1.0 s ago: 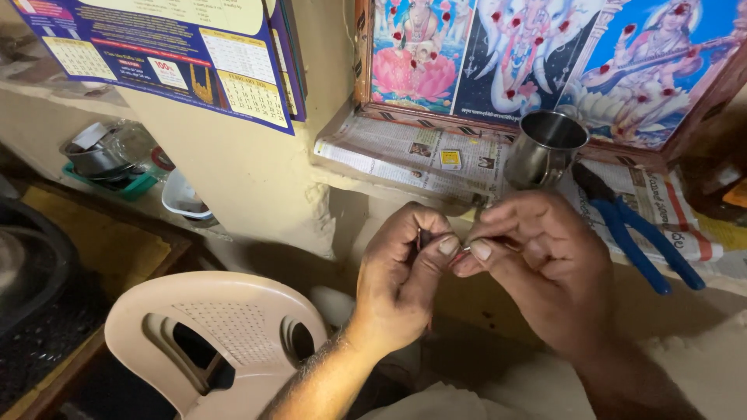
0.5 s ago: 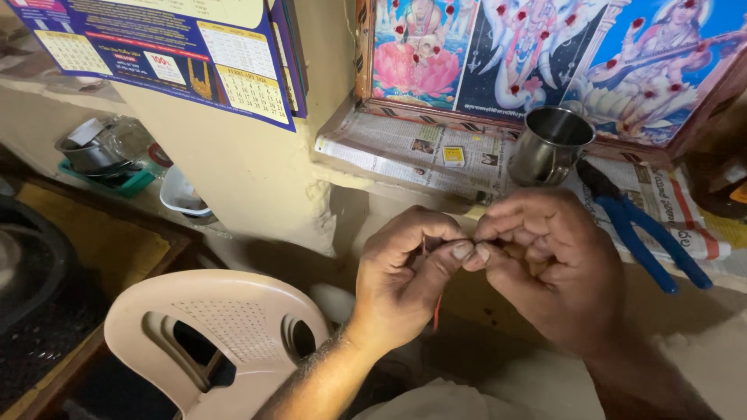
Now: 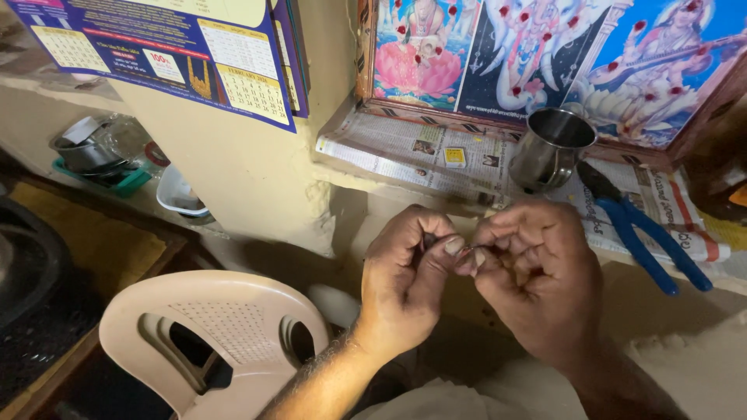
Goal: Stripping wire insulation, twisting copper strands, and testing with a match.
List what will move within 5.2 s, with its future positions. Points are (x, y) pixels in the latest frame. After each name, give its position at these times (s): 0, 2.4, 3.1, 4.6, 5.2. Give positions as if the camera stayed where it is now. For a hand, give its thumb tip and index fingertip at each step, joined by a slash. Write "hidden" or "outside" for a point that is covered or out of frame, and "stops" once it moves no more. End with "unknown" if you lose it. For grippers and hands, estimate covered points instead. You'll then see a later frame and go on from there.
red electrical wire: (462, 253) hidden hidden hidden (352, 378)

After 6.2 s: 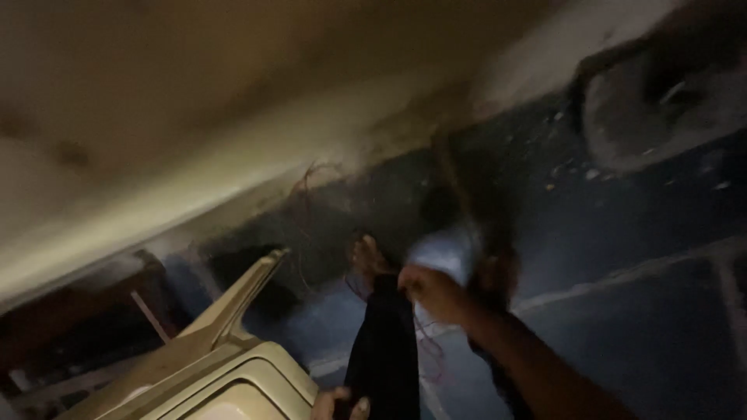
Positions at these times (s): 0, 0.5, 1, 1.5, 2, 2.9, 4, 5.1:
red electrical wire: (420, 327) outside hidden hidden hidden hidden hidden hidden
left hand: (360, 395)/(343, 389) outside unknown
right hand: (413, 294)/(406, 287) outside unknown

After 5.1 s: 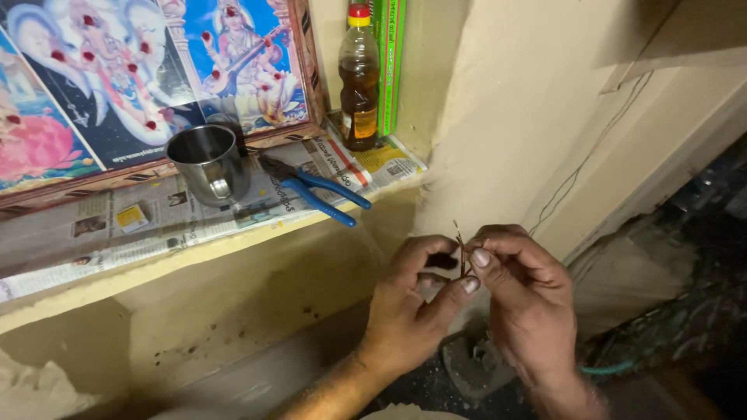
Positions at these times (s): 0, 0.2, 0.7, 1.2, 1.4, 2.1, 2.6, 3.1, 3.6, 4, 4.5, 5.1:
red electrical wire: (463, 264) (475, 271) (470, 276) (463, 277) (457, 275) (475, 281) (477, 298) (461, 278) (477, 277) (330, 240) (232, 242) (140, 243)
left hand: (468, 281)/(458, 255) (468, 286)/(468, 279) (463, 293)/(459, 285) (469, 288)/(469, 285) (462, 285)/(457, 278) (482, 290)/(481, 283) (485, 295)/(488, 287) (488, 292)/(489, 289) (471, 289)/(467, 289) (346, 258)/(345, 251) (224, 252)/(226, 241) (162, 238)/(161, 234)
right hand: (484, 259)/(486, 245) (503, 257)/(499, 244) (531, 271)/(531, 243) (498, 283)/(493, 267) (493, 279)/(483, 265) (524, 273)/(521, 247) (519, 294)/(531, 248) (569, 277)/(601, 233) (513, 281)/(512, 262) (417, 219)/(406, 190) (257, 222)/(239, 208) (239, 193)/(232, 180)

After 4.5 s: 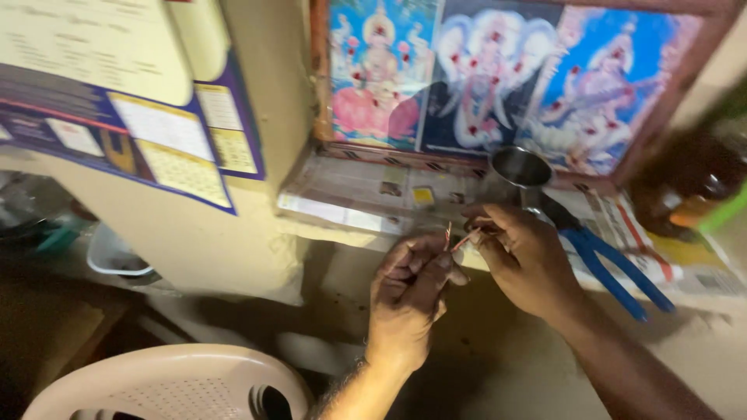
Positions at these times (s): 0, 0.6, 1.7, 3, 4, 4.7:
red electrical wire: (451, 247) (384, 214) (378, 222) (371, 238) (377, 220) (381, 223)
small yellow matchbox: (424, 196) (424, 196) (424, 173) (418, 226) (432, 217) (421, 206)
left hand: (444, 257)/(450, 248) (401, 217)/(402, 213) (398, 222)/(396, 218) (409, 237)/(399, 213) (402, 213)/(394, 210) (411, 217)/(401, 196)
right hand: (479, 236)/(469, 214) (476, 199)/(476, 183) (419, 180)/(416, 163) (425, 254)/(426, 215) (429, 233)/(432, 209) (433, 229)/(432, 210)

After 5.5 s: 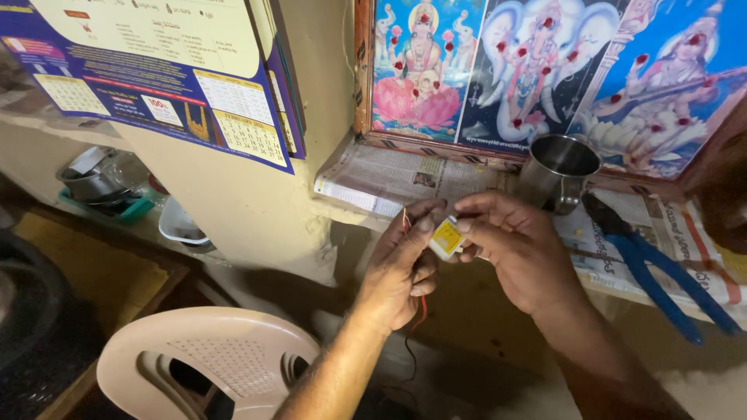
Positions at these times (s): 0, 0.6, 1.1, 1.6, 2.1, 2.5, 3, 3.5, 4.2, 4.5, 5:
red electrical wire: (407, 225) (402, 238) (406, 238) (415, 244) (414, 226) (416, 225) (404, 214) (404, 203) (407, 199) (411, 201) (415, 202)
small yellow matchbox: (447, 238) (446, 224) (447, 227) (448, 228) (443, 221) (445, 223) (441, 208) stops
left hand: (429, 228)/(438, 206) (447, 241)/(440, 212) (448, 243)/(442, 220) (451, 245)/(445, 222) (447, 234)/(439, 214) (447, 231)/(440, 210) (440, 216)/(432, 201) (435, 209)/(428, 215) (430, 205)/(430, 201) (432, 201)/(424, 207) (434, 206)/(424, 208)
right hand: (471, 225)/(461, 209) (478, 217)/(472, 203) (473, 223)/(463, 211) (469, 225)/(462, 209) (463, 216)/(458, 202) (465, 227)/(450, 184) (463, 219)/(456, 205) (465, 215)/(462, 204) (463, 213)/(461, 209) (460, 219)/(459, 199) (450, 227)/(453, 191)

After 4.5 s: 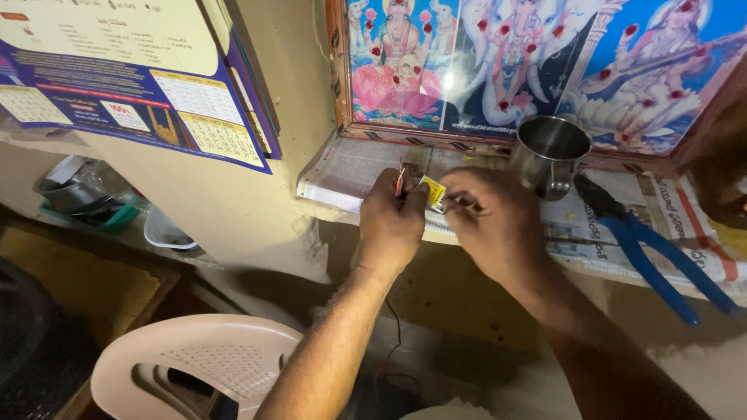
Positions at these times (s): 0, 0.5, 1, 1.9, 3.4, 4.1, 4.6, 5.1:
small yellow matchbox: (433, 192) (433, 194) (434, 196) (434, 191) (438, 179) (439, 174) (446, 173) (440, 176)
matchstick: hidden hidden hidden (449, 177) (452, 171) (468, 168) (462, 162) (470, 158)
left hand: (421, 185)/(413, 191) (423, 190)/(413, 192) (425, 189)/(411, 190) (423, 184)/(415, 186) (446, 195)/(439, 174) (447, 193)/(440, 166) (448, 189)/(447, 163) (444, 187)/(443, 170)
right hand: (450, 202)/(448, 181) (440, 211)/(442, 174) (448, 215)/(441, 183) (468, 178)/(449, 164) (461, 184)/(445, 163) (482, 170)/(477, 162) (478, 168)/(473, 159) (491, 154)/(482, 149)

